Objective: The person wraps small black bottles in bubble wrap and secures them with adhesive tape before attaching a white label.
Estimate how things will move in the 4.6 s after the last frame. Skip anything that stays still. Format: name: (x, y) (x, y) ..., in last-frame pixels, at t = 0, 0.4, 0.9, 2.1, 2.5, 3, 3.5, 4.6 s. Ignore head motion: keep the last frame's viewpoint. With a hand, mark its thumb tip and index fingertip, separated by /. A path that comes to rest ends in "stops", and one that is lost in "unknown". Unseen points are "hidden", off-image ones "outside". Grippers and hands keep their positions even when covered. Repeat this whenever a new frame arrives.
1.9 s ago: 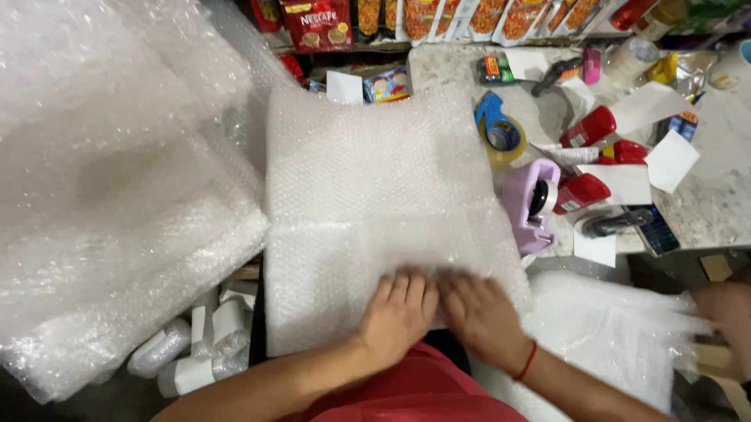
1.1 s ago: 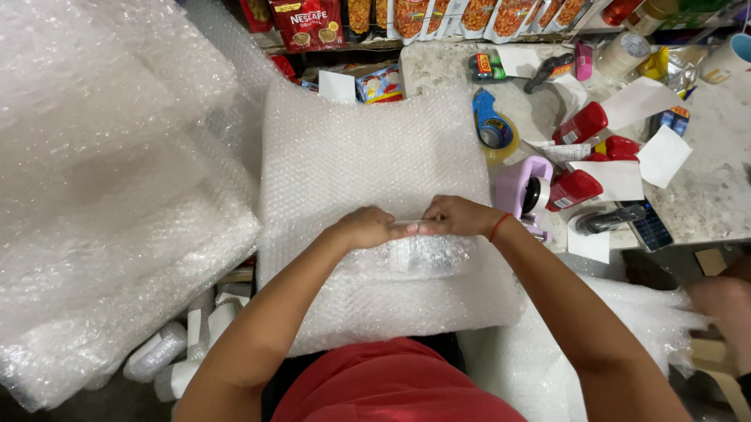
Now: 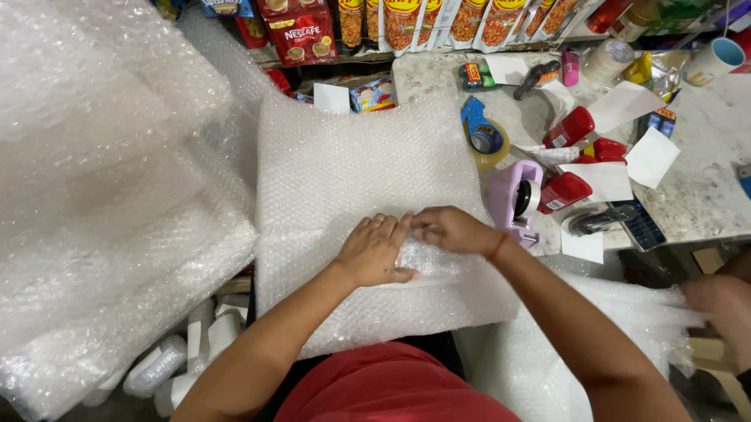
bubble-wrapped bottle: (420, 258) (422, 253) (419, 215) (389, 239) (402, 210) (399, 204) (412, 236) (410, 254)
blue packing tape dispenser: (483, 134) (483, 134) (483, 134) (420, 231) (456, 281) (481, 258) (442, 156) (425, 180)
left hand: (413, 279)/(405, 215) (411, 285)/(404, 219) (407, 254)/(397, 208) (406, 255)/(385, 244) (389, 232)/(372, 189) (383, 222)/(382, 195) (401, 273)/(377, 232) (418, 288)/(412, 247)
right hand: (417, 248)/(411, 239) (458, 250)/(439, 235) (514, 169)/(504, 166) (439, 221)/(428, 223) (477, 269)/(463, 270) (535, 230)/(498, 234) (448, 202)/(451, 173) (418, 288)/(417, 252)

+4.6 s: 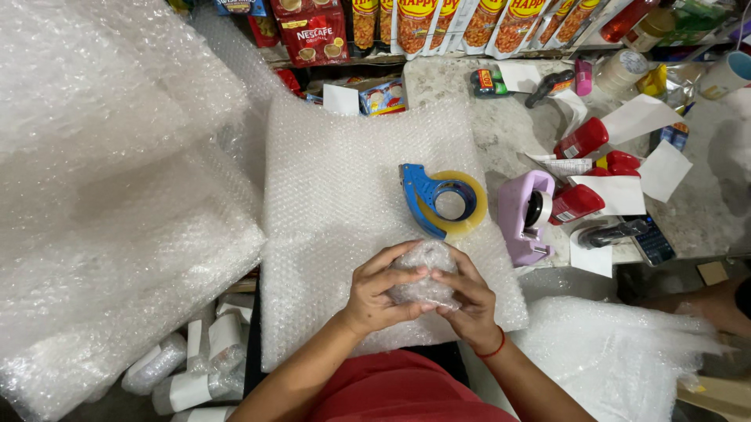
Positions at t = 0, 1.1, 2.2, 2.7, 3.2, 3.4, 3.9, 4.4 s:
bubble-wrapped bottle: (424, 274) (384, 236) (421, 265) (399, 246) (431, 277) (416, 249) (406, 239) (396, 248)
blue packing tape dispenser: (442, 200) (444, 202) (510, 294) (463, 315) (509, 295) (522, 313) (476, 309) (501, 312)
left hand: (431, 310)/(426, 268) (382, 225)/(372, 215) (445, 272)/(424, 233) (385, 226)/(401, 226) (448, 296)/(410, 211) (432, 266)/(395, 188) (398, 221)/(414, 206) (408, 211)/(399, 216)
right hand: (430, 308)/(430, 272) (437, 232)/(450, 203) (567, 269)/(523, 296) (512, 270)/(480, 291) (566, 254)/(518, 271) (586, 282)/(533, 295) (538, 271)/(497, 285) (555, 305)/(518, 299)

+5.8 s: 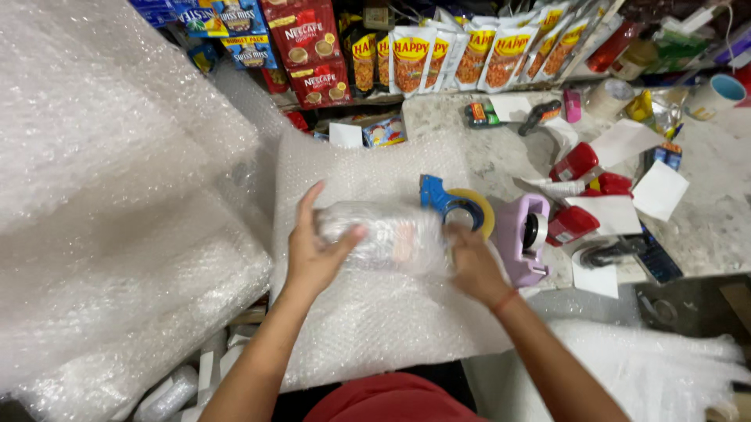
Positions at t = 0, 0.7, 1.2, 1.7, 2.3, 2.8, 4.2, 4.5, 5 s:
bubble-wrapped bottle: (381, 238) (431, 268) (434, 277) (422, 275) (407, 279) (409, 263) (398, 254) (402, 255) (405, 254)
blue packing tape dispenser: (456, 210) (456, 210) (456, 210) (456, 210) (456, 210) (450, 220) (466, 345) (460, 313) (476, 324)
left hand: (374, 244)/(337, 188) (434, 302)/(410, 241) (432, 304)/(415, 263) (436, 290)/(422, 282) (405, 269)/(415, 256) (402, 265)/(397, 255) (399, 250)/(382, 216) (397, 243)/(413, 231) (403, 244)/(418, 234)
right hand: (436, 268)/(443, 230) (439, 305)/(440, 273) (439, 306)/(453, 271) (439, 273)/(441, 263) (415, 288)/(416, 261) (439, 248)/(443, 228) (516, 332)/(476, 337) (509, 280)/(475, 291) (526, 290)/(494, 297)

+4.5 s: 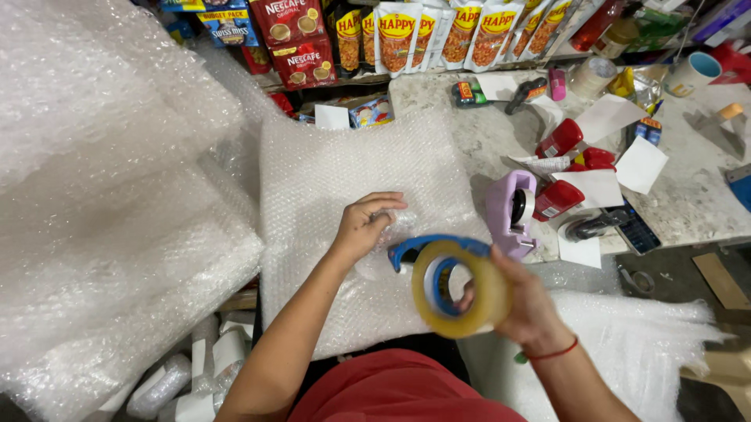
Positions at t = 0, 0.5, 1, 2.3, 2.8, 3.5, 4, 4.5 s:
bubble-wrapped bottle: (393, 230) (396, 229) (390, 240) (401, 261) (392, 250) (396, 263) (401, 260) (409, 270)
blue packing tape dispenser: (452, 284) (468, 294) (437, 163) (426, 183) stops
white paper label: hidden hidden hidden (481, 327) (404, 291) (408, 300) (405, 291) (408, 257)
left hand: (388, 218)/(403, 205) (394, 218)/(409, 208) (402, 241)/(386, 219) (365, 232)/(365, 215) (405, 271)/(369, 218) (410, 278)/(363, 220) (398, 285)/(385, 240) (390, 296)/(401, 256)
right hand: (500, 250)/(467, 262) (516, 259)/(485, 267) (424, 206)/(435, 185) (478, 279)/(478, 275) (385, 243)/(390, 237) (391, 248)/(389, 248) (431, 274)/(399, 240) (427, 287)/(410, 255)

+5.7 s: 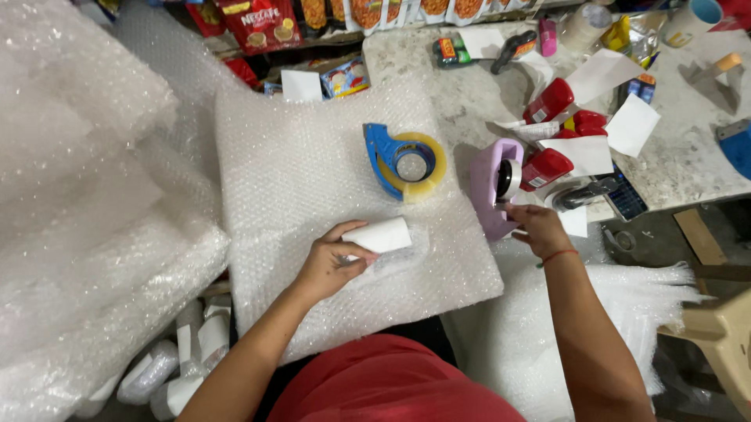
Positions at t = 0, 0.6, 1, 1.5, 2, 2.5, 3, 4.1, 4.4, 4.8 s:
bubble-wrapped bottle: (387, 249) (390, 253) (385, 253) (410, 261) (372, 256) (385, 279) (397, 298) (398, 276) stops
white paper label: (378, 237) (385, 244) (380, 241) (397, 262) (365, 280) (376, 298) (378, 311) (393, 299) (394, 303) (404, 307)
left hand: (366, 268)/(374, 260) (371, 276)/(380, 267) (367, 273)/(377, 263) (386, 334)/(410, 326) (351, 262)/(335, 238) (364, 276)/(352, 249) (372, 282)/(371, 264) (384, 280)/(369, 245) (389, 286)/(370, 246) (395, 293)/(375, 252)
right hand: (512, 208)/(513, 213) (456, 261)/(458, 232) (394, 279)/(418, 280) (427, 270)/(440, 230) (405, 289)/(422, 218) (457, 250)/(436, 225) (446, 278)/(447, 274) (450, 282)/(434, 248) (438, 280)/(426, 253) (426, 268)/(426, 263)

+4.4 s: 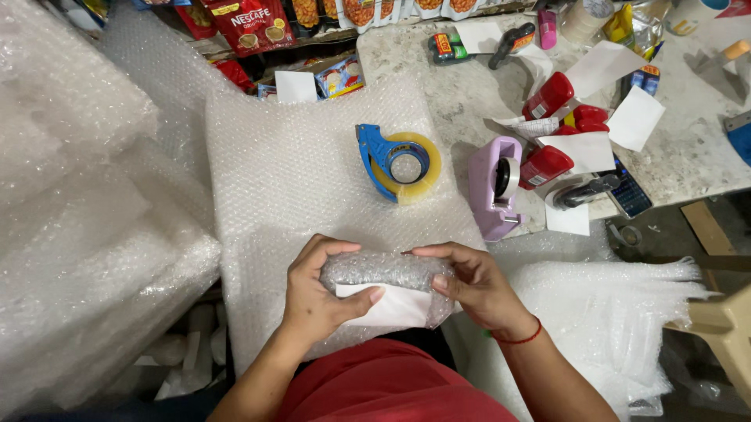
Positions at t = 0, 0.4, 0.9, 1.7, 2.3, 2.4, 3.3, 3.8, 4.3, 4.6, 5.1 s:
bubble-wrapped bottle: (387, 279) (386, 282) (386, 274) (379, 279) (359, 261) (362, 262) (336, 263) outside outside outside outside
white paper label: (385, 306) (395, 310) (387, 301) (368, 300) (354, 279) (356, 279) (320, 282) outside hidden hidden hidden
left hand: (379, 289)/(359, 248) (386, 296)/(365, 254) (379, 290)/(357, 250) (364, 282)/(347, 251) (344, 258)/(330, 237) (346, 258)/(331, 237) (284, 253)/(280, 244) outside (104, 393)/(102, 417) (185, 359)/(183, 368) (360, 332)/(351, 318)
right hand: (431, 281)/(418, 254) (418, 269)/(418, 264) (425, 284)/(419, 260) (518, 224)/(510, 238) (526, 248)/(538, 229) (508, 255)/(535, 232) (516, 239)/(523, 236) (450, 229)/(457, 223) (420, 238)/(421, 230) (405, 261)/(402, 229) (487, 266)/(484, 242)

